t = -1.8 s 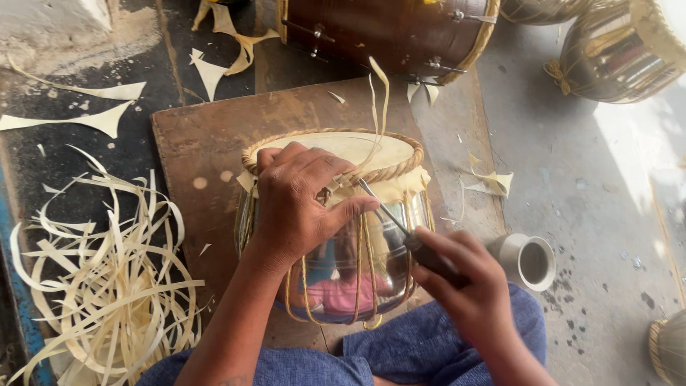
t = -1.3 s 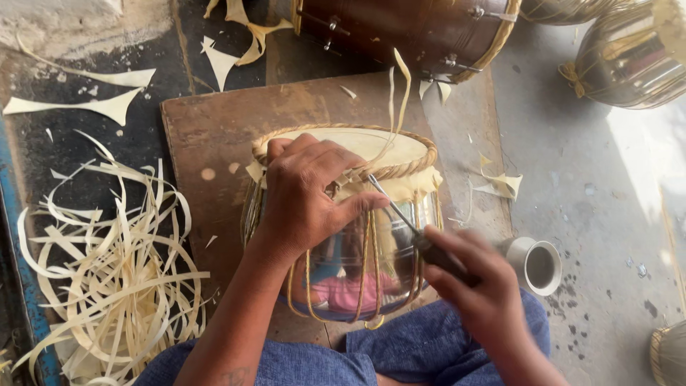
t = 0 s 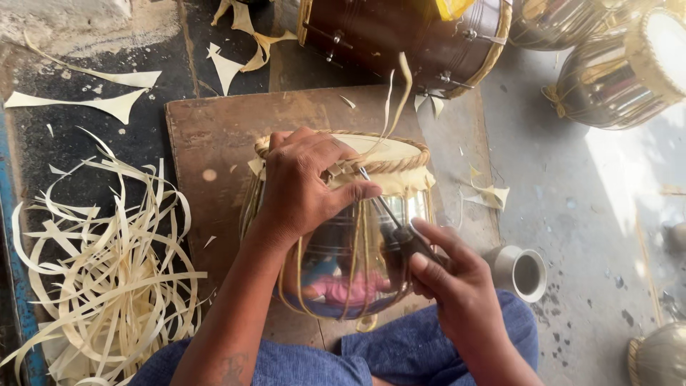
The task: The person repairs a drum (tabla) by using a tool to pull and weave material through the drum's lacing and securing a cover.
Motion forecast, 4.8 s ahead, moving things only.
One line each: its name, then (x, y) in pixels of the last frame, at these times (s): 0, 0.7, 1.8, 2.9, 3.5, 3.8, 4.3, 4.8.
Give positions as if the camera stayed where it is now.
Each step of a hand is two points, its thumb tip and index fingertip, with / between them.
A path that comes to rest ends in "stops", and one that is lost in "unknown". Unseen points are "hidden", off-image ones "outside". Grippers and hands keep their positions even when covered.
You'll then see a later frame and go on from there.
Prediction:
steel tabla drum with braided rim: (341, 223) (334, 220) (340, 212) (348, 227) (368, 279) (384, 260) (355, 265) (322, 245)
wooden-handled awl: (409, 236) (397, 218) (398, 212) (392, 252) (393, 320) (405, 360) hidden hidden
left hand: (382, 192)/(352, 159) (378, 181)/(344, 149) (384, 167)/(348, 138) (397, 214)/(356, 181) (397, 287)/(364, 256) (400, 318)/(381, 304) (408, 321)/(403, 319) (421, 284)/(408, 276)
right hand: (416, 259)/(417, 224) (398, 241)/(405, 210) (397, 229)/(410, 200) (395, 285)/(414, 247) (382, 351)/(399, 301) (370, 376)/(397, 325) unknown

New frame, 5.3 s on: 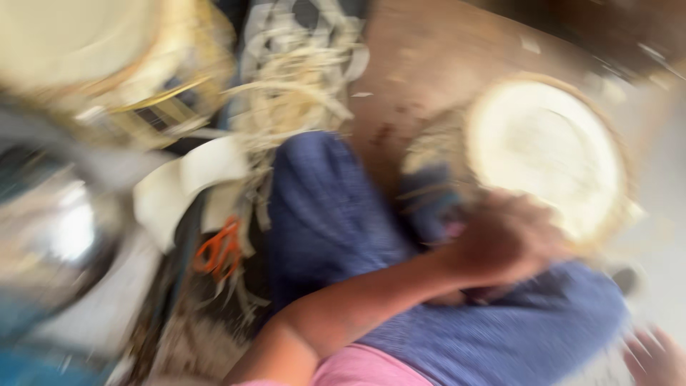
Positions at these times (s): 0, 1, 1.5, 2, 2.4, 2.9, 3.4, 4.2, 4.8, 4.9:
steel tabla drum with braided rim: (525, 172) (558, 190) (531, 180) (497, 165) (559, 184) (597, 198) (553, 197) (558, 226) (541, 229) (538, 222)
small dark wet cloth: hidden hidden outside outside outside (632, 248) (591, 225) (564, 269) (542, 304) (535, 299)
left hand: (554, 250)/(558, 244) (511, 253)/(503, 243) (478, 237)/(473, 225) (441, 222)/(440, 213) (512, 242)/(500, 230) (601, 232)/(585, 218) (591, 208)/(571, 198) (518, 291)/(507, 269) (557, 196)/(568, 169) (567, 151)/(574, 108)
right hand: (667, 353)/(651, 342) outside outside outside (572, 284)/(569, 282) (616, 252)/(640, 238) (604, 215)/(607, 211) (534, 301)/(542, 290) (536, 306)/(547, 297) (520, 301)/(537, 290)

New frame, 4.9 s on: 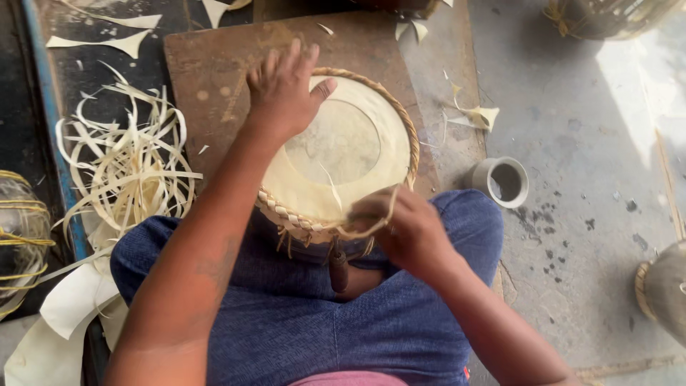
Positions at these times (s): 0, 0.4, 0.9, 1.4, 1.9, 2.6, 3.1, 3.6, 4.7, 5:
small dark wet cloth: (359, 223) (379, 213) (393, 202) (407, 192) (418, 179) (419, 174) hidden hidden (417, 149) (463, 165)
left hand: (337, 92)/(321, 58) (333, 88)/(317, 59) (326, 88)/(314, 59) (322, 89)/(308, 59) (317, 89)/(306, 60) (321, 93)/(309, 65) (321, 93)/(306, 65) (322, 93)/(307, 64) (322, 98)/(309, 70) (317, 96)/(304, 68)
right hand: (355, 232)/(354, 216) (375, 225)/(367, 210) (385, 225)/(380, 218) (410, 198)/(410, 186) (417, 181)/(418, 174) (417, 185)/(413, 181) (385, 215)/(378, 207) (406, 200)/(391, 203) (422, 145)/(414, 156) (413, 137)/(412, 140)

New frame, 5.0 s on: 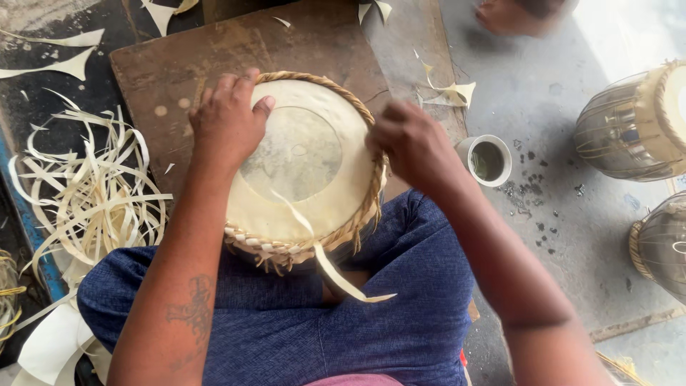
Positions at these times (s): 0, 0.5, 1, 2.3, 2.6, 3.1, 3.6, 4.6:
small dark wet cloth: (436, 154) (489, 159) (481, 134) (377, 111) (373, 120) (379, 113) (391, 145) (394, 172)
left hand: (270, 100)/(251, 71) (268, 96)/(250, 65) (217, 139)/(188, 110) (142, 279)/(130, 272) (147, 281)/(137, 274) (149, 281)/(138, 276) (151, 283)/(142, 279) (208, 157)/(187, 130)
right hand: (376, 135)/(375, 139) (490, 159)/(487, 150) (487, 141)/(489, 125) (363, 121)/(365, 105) (359, 122)/(362, 111) (380, 119)/(379, 104) (393, 158)/(393, 143) (395, 184)/(393, 172)

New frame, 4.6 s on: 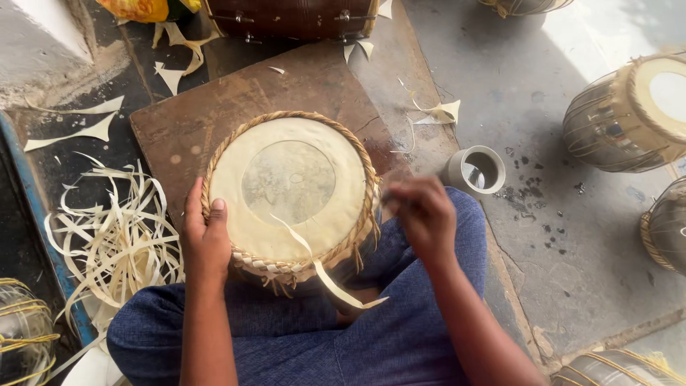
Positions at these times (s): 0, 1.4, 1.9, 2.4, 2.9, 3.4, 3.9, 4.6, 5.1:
steel tabla drum with braided rim: (290, 200) (293, 203) (293, 207) (295, 203) (301, 209) (301, 208) (302, 217) (304, 208) (302, 209)
small dark wet cloth: (386, 200) (380, 185) (387, 127) (387, 125) (389, 121) (350, 135) (267, 137) (242, 207) (216, 214)
left hand: (219, 201)/(201, 179) (215, 200)/(208, 177) (218, 200)/(211, 178) (225, 189)/(216, 167) (234, 166)/(236, 153) (244, 166)/(245, 150) (240, 163)/(247, 153) (208, 161)/(247, 155) (194, 166)/(248, 158)
right hand: (388, 212)/(384, 200) (381, 187)/(377, 179) (393, 129)/(391, 124) (474, 176)/(475, 169) (382, 134)/(382, 114) (345, 136)/(341, 130) (266, 141)/(265, 134) (241, 210)/(235, 206) (231, 213)/(220, 204)

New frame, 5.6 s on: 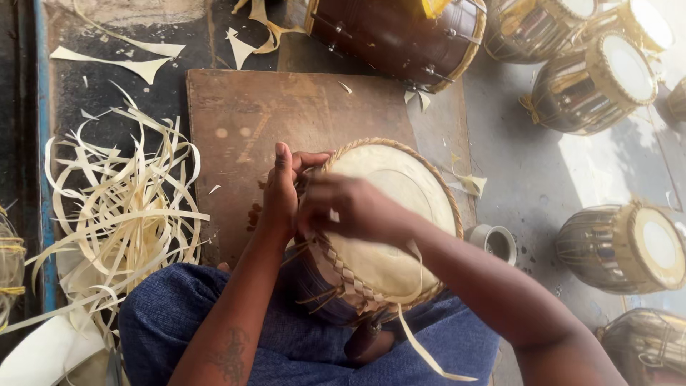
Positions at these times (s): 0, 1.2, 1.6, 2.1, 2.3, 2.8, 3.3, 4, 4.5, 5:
small dark wet cloth: hidden (369, 146) (355, 148) (442, 190) (439, 162) (434, 180) (443, 268) (412, 255) (385, 243) (327, 148)
left hand: (274, 147)/(323, 161) (279, 151)/(308, 144) (288, 151)/(313, 147) (290, 150)/(310, 146) (290, 150)/(308, 146) (297, 152)/(309, 147) (298, 150)/(308, 144) (313, 164)/(311, 148) (290, 157)/(316, 151) (269, 152)/(315, 149)
right hand: (312, 223)/(309, 217) (364, 136)/(365, 132) (359, 137)/(357, 130) (439, 184)/(440, 182) (437, 159)/(435, 158) (437, 177)/(439, 176) (440, 271)/(447, 275) (388, 326)/(398, 318) (391, 247)/(392, 234) (333, 140)/(346, 144)

